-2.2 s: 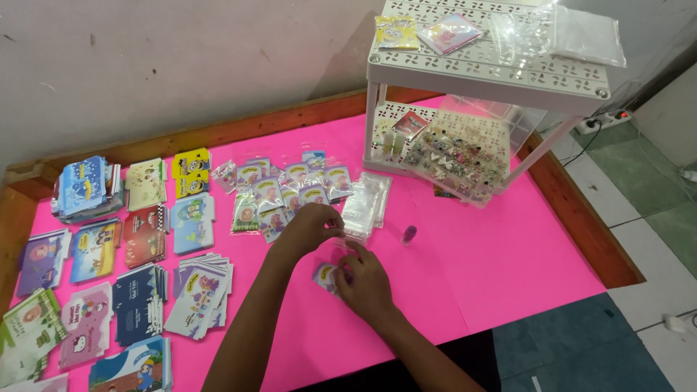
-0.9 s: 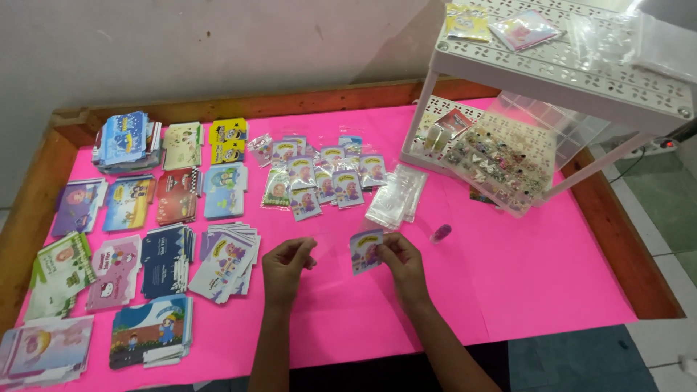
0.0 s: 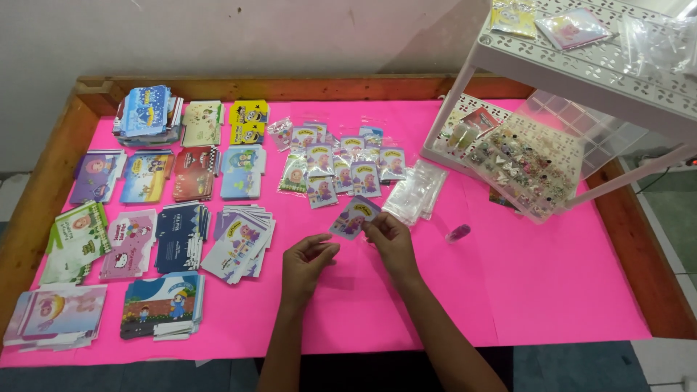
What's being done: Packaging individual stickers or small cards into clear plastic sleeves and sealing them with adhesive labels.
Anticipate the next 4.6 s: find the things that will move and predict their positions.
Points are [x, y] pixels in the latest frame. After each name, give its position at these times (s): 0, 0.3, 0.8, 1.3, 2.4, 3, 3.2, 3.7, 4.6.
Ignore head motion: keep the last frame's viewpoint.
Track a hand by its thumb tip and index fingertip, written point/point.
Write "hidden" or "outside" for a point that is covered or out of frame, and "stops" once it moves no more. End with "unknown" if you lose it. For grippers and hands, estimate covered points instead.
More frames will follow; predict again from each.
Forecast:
small purple cartoon envelope: [355, 219] [349, 222] [350, 232] [346, 241] [340, 227] [361, 181] stops
clear plastic sleeve: [333, 268] [332, 271] [335, 272] [334, 277] [366, 235] stops
left hand: [340, 248]/[332, 235] [339, 250]/[332, 237] [340, 249]/[332, 234] [340, 251]/[333, 235] [316, 239]/[308, 222] [319, 243]/[322, 237] [294, 247]/[294, 238] [250, 254]/[239, 248] [262, 253]/[261, 253]
right hand: [362, 226]/[366, 229] [359, 229]/[363, 231] [357, 238]/[365, 236] [356, 230]/[350, 219] [355, 214]/[356, 203] [355, 172]/[356, 159] [346, 233]/[341, 222] [359, 248]/[366, 229] [363, 245]/[365, 231]

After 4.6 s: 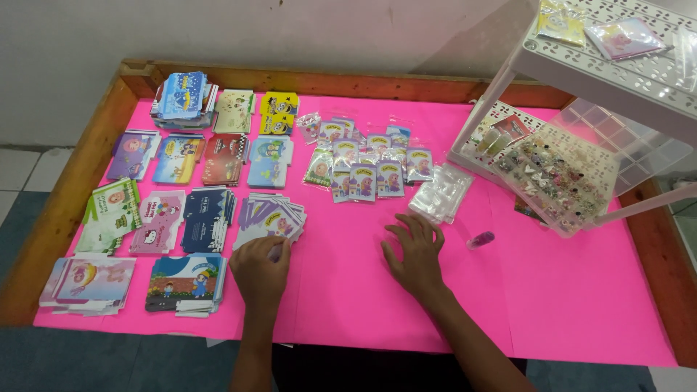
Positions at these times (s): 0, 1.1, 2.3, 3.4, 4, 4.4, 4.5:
purple cartoon card with white back: [267, 232] [365, 241] [362, 240] stops
left hand: [285, 241]/[284, 241] [334, 252]/[345, 242] [355, 265]/[353, 260] [350, 265]/[351, 256] [350, 264]/[350, 257] [350, 262]/[350, 255] [365, 280]/[366, 271]
right hand: [384, 242]/[387, 229] [381, 249]/[377, 241] [370, 265]/[370, 261] [370, 268]/[368, 260] stops

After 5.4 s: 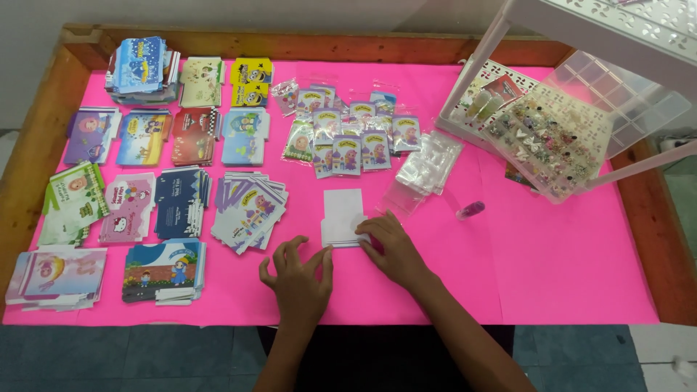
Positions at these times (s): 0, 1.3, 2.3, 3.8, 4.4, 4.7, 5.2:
left hand: [329, 256]/[327, 253] [343, 261]/[338, 256] [345, 244]/[338, 245] [360, 262]/[352, 246] [346, 270]/[337, 251] [341, 272]/[334, 252] [339, 269]/[338, 253]

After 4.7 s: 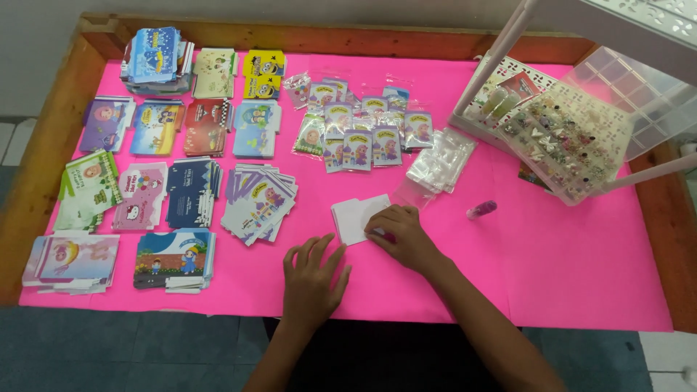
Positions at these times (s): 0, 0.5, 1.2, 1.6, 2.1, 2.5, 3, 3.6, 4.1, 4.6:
purple cartoon card with white back: [360, 219] [361, 218] [361, 215] [345, 214] [347, 216] [346, 216] [347, 216] [355, 224] stops
purple glue stick: [481, 209] [481, 209] [481, 209] [478, 209] [432, 217] [436, 219] [411, 213] [398, 225] [391, 226] [377, 247]
left hand: [348, 268]/[342, 247] [346, 264]/[346, 248] [336, 245]/[349, 242] [371, 240]/[370, 235] [370, 240]/[372, 236] [365, 238]/[369, 232] [371, 234]/[371, 224] [370, 239]/[374, 222] [362, 250]/[369, 224] [362, 251]/[371, 225]
right hand: [367, 236]/[368, 235] [367, 236]/[367, 234] [376, 231]/[374, 228] [474, 213]/[480, 206] [422, 213]/[423, 195] [429, 224]/[431, 211] [406, 221]/[408, 201] [382, 231]/[386, 226] [379, 235]/[384, 224] [368, 254]/[369, 241]

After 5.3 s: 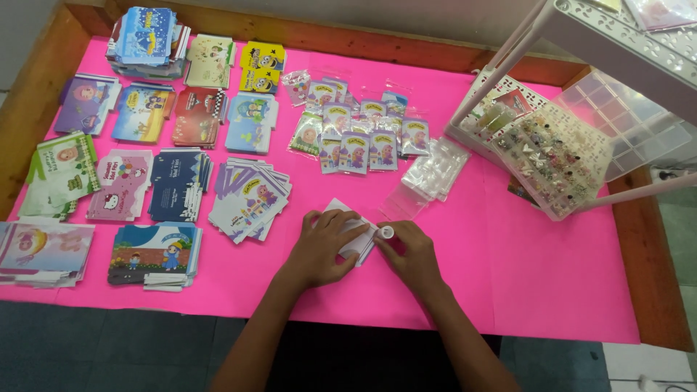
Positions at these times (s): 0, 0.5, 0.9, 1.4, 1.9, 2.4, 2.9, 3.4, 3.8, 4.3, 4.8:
purple glue stick: [384, 233] [391, 241] [401, 238] [385, 228] [388, 211] [466, 222] stops
left hand: [356, 256]/[367, 229] [362, 259]/[368, 239] [356, 262]/[369, 250] [366, 261]/[370, 253] [367, 261]/[371, 253] [366, 261]/[371, 253] [365, 261]/[371, 253] [363, 260]/[369, 254] [362, 261]/[364, 255] [359, 260]/[362, 254] [350, 268]/[356, 257]
right hand: [373, 240]/[377, 228] [377, 251]/[380, 239] [388, 246]/[391, 232] [376, 237]/[377, 225] [381, 221]/[382, 201] [456, 227]/[465, 215] [450, 227]/[461, 215] [409, 225]/[407, 212] [359, 217]/[359, 200] [372, 225]/[366, 219] [366, 249]/[362, 247]

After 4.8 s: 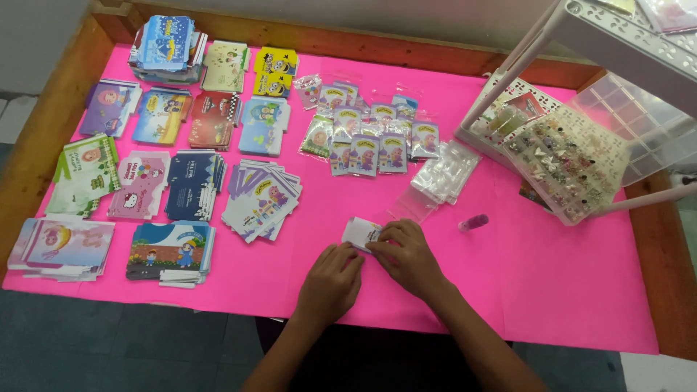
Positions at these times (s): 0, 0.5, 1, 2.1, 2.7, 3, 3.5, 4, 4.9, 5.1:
left hand: [357, 268]/[363, 257] [355, 267]/[357, 260] [351, 264]/[356, 252] [354, 251]/[356, 248] [364, 247]/[368, 232] [363, 249]/[370, 233] [363, 249]/[367, 234] [363, 249]/[367, 233] [351, 237]/[342, 209] [353, 225]/[347, 214]
right hand: [373, 250]/[369, 248] [373, 263]/[364, 248] [376, 263]/[366, 254] [372, 261]/[369, 255] [372, 261]/[369, 253] [362, 258]/[370, 228] [380, 255]/[381, 233] [380, 253]/[383, 234] [375, 240]/[378, 235] [382, 233]/[386, 231]

